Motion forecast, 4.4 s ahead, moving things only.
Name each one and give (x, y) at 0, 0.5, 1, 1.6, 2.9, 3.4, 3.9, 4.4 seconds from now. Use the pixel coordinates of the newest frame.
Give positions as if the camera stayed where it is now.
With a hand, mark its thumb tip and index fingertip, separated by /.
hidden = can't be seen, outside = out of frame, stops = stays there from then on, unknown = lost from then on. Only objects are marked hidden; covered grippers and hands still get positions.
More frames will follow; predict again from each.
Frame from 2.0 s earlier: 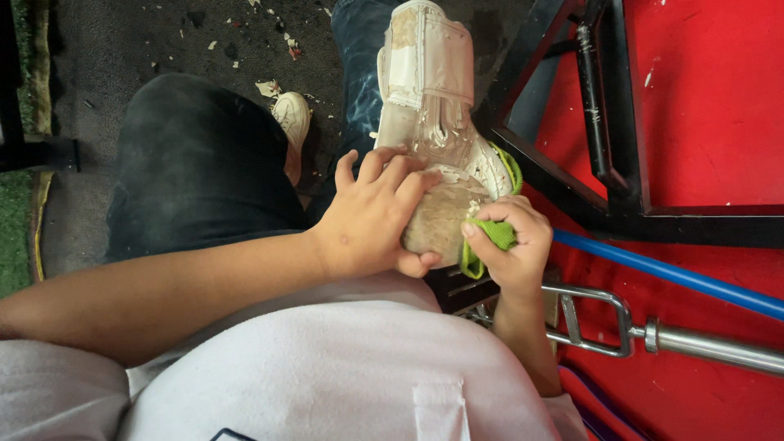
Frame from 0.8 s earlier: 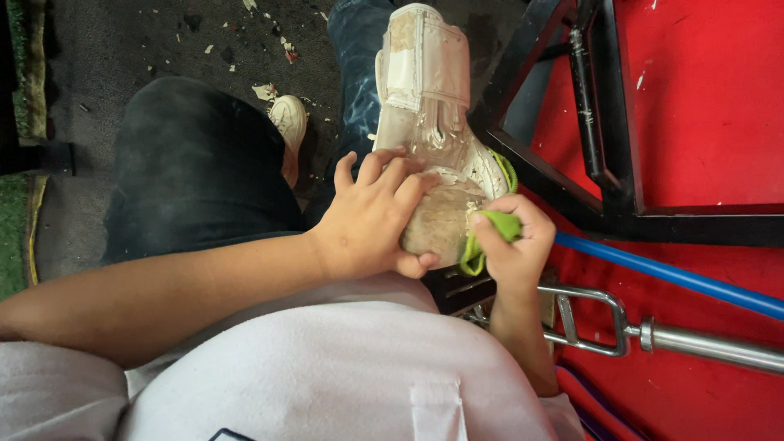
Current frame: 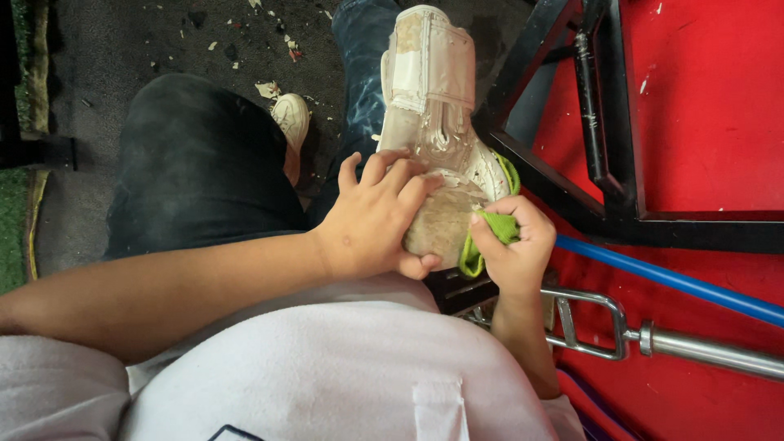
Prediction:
lime green cloth: (491, 232) (493, 235) (495, 237) (492, 248) stops
right hand: (474, 210)/(485, 214) (477, 216)/(487, 218) (474, 221)/(487, 226) (461, 235)/(478, 237) (459, 238)/(475, 241) (471, 237)/(482, 240) (466, 241)/(482, 241) (463, 244)/(479, 244)

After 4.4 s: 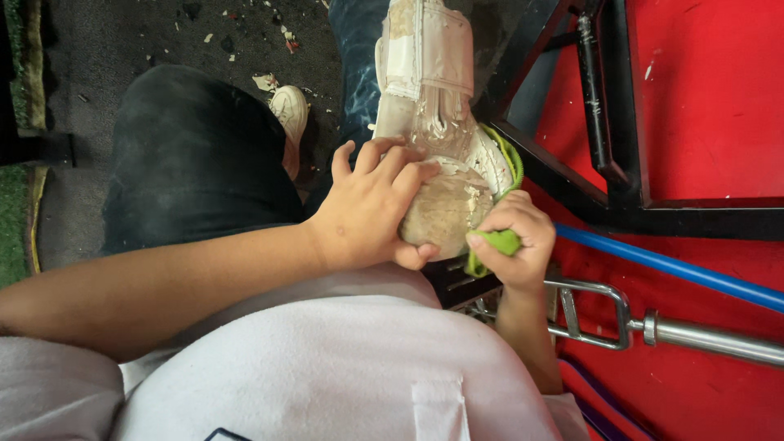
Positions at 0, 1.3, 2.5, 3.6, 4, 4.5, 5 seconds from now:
lime green cloth: (494, 243) (501, 220) (500, 239) (510, 241) (523, 250) stops
left hand: (436, 255)/(427, 172) (437, 255)/(428, 169) (436, 255)/(428, 170) (430, 254)/(429, 166) (414, 259)/(462, 220) (413, 254)/(461, 217) (421, 244)/(459, 223)
right hand: (462, 235)/(478, 235) (488, 201)/(493, 202) (471, 229)/(484, 233) (542, 221)/(539, 218) (572, 229)/(562, 231) (562, 235)/(554, 234) (554, 236)/(545, 237)

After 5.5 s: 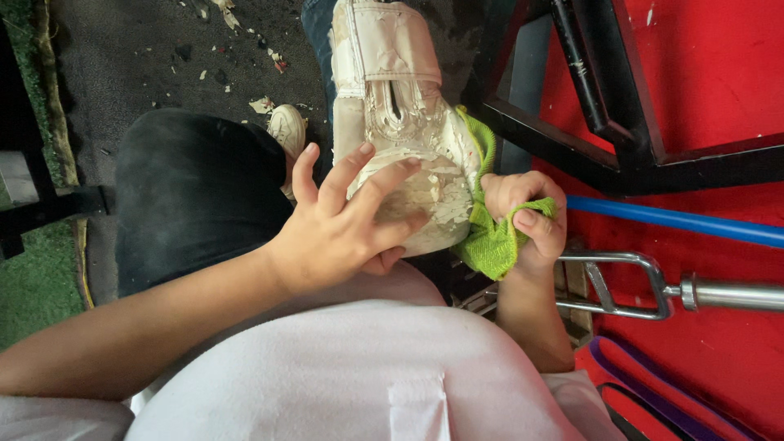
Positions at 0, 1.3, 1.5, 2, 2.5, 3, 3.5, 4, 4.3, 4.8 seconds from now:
left hand: (394, 243)/(420, 215) (398, 231)/(434, 202) (399, 242)/(419, 210) (380, 237)/(424, 206) (389, 241)/(415, 207) (375, 250)/(435, 199) (391, 234)/(424, 216) (391, 239)/(413, 221) (390, 236)/(415, 219) (398, 242)/(436, 211)
right hand: (519, 216)/(516, 213) (499, 220)/(498, 217) (508, 218)/(503, 213) (492, 223)/(491, 217) stops

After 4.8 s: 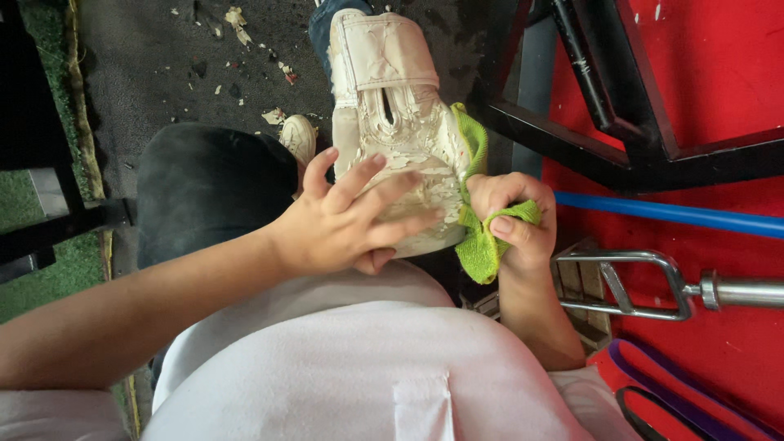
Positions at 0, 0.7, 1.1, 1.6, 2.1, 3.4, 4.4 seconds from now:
left hand: (401, 243)/(437, 211) (388, 251)/(434, 211) (432, 196)/(416, 214) (446, 181)/(435, 182) (440, 190)/(432, 198) (394, 128)/(415, 89) (435, 240)/(432, 225)

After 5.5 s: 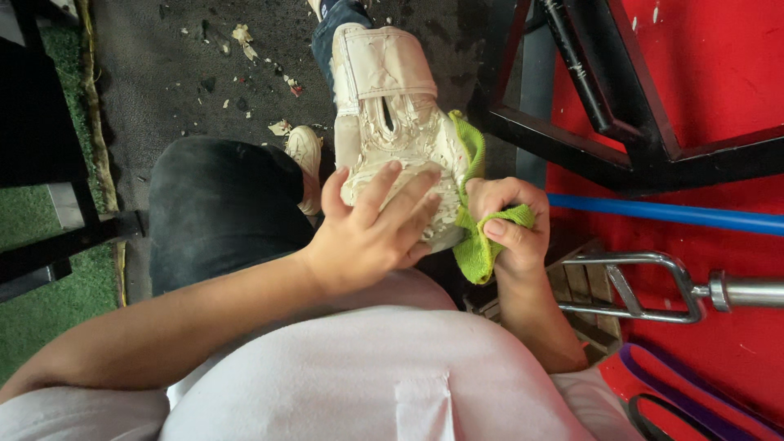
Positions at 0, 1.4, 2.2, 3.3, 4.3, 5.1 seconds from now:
lime green cloth: (475, 240) (478, 238) (493, 205) (460, 197) (465, 197) (459, 196)
left hand: (440, 235)/(435, 196) (431, 238)/(448, 202) (420, 262)/(402, 166) (426, 264)/(414, 172) stops
right hand: (489, 226)/(488, 223) (496, 222)/(496, 220) (473, 199)/(480, 179) (431, 203)/(428, 190) (444, 214)/(431, 200) (439, 211)/(430, 199)

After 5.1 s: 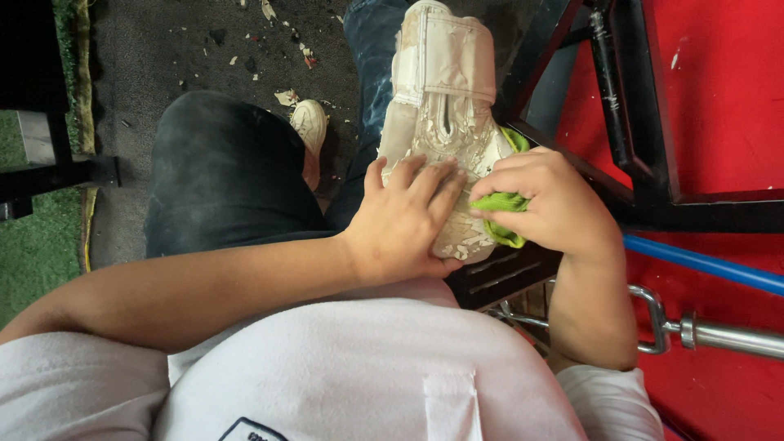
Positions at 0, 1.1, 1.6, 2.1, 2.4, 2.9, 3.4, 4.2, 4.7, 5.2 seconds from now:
lime green cloth: (501, 206) (509, 213) (502, 210) (517, 206) (521, 205) (501, 213) (521, 209) (501, 219) (522, 216) (467, 269)
left hand: (450, 267)/(461, 174) (450, 268)/(461, 173) (450, 265)/(460, 173) (451, 265)/(459, 172) (452, 266)/(460, 171) (451, 265)/(460, 172) (450, 267)/(458, 172) (449, 268)/(459, 173) (452, 270)/(459, 170) (444, 299)/(461, 173)
right hand: (477, 217)/(471, 204) (488, 225)/(485, 210) (477, 220)/(479, 208) (494, 214)/(497, 204) (498, 212)/(503, 202) (474, 217)/(482, 207) (498, 211)/(504, 203) (478, 214)/(485, 206) (498, 212)/(508, 199) (440, 259)/(440, 256)

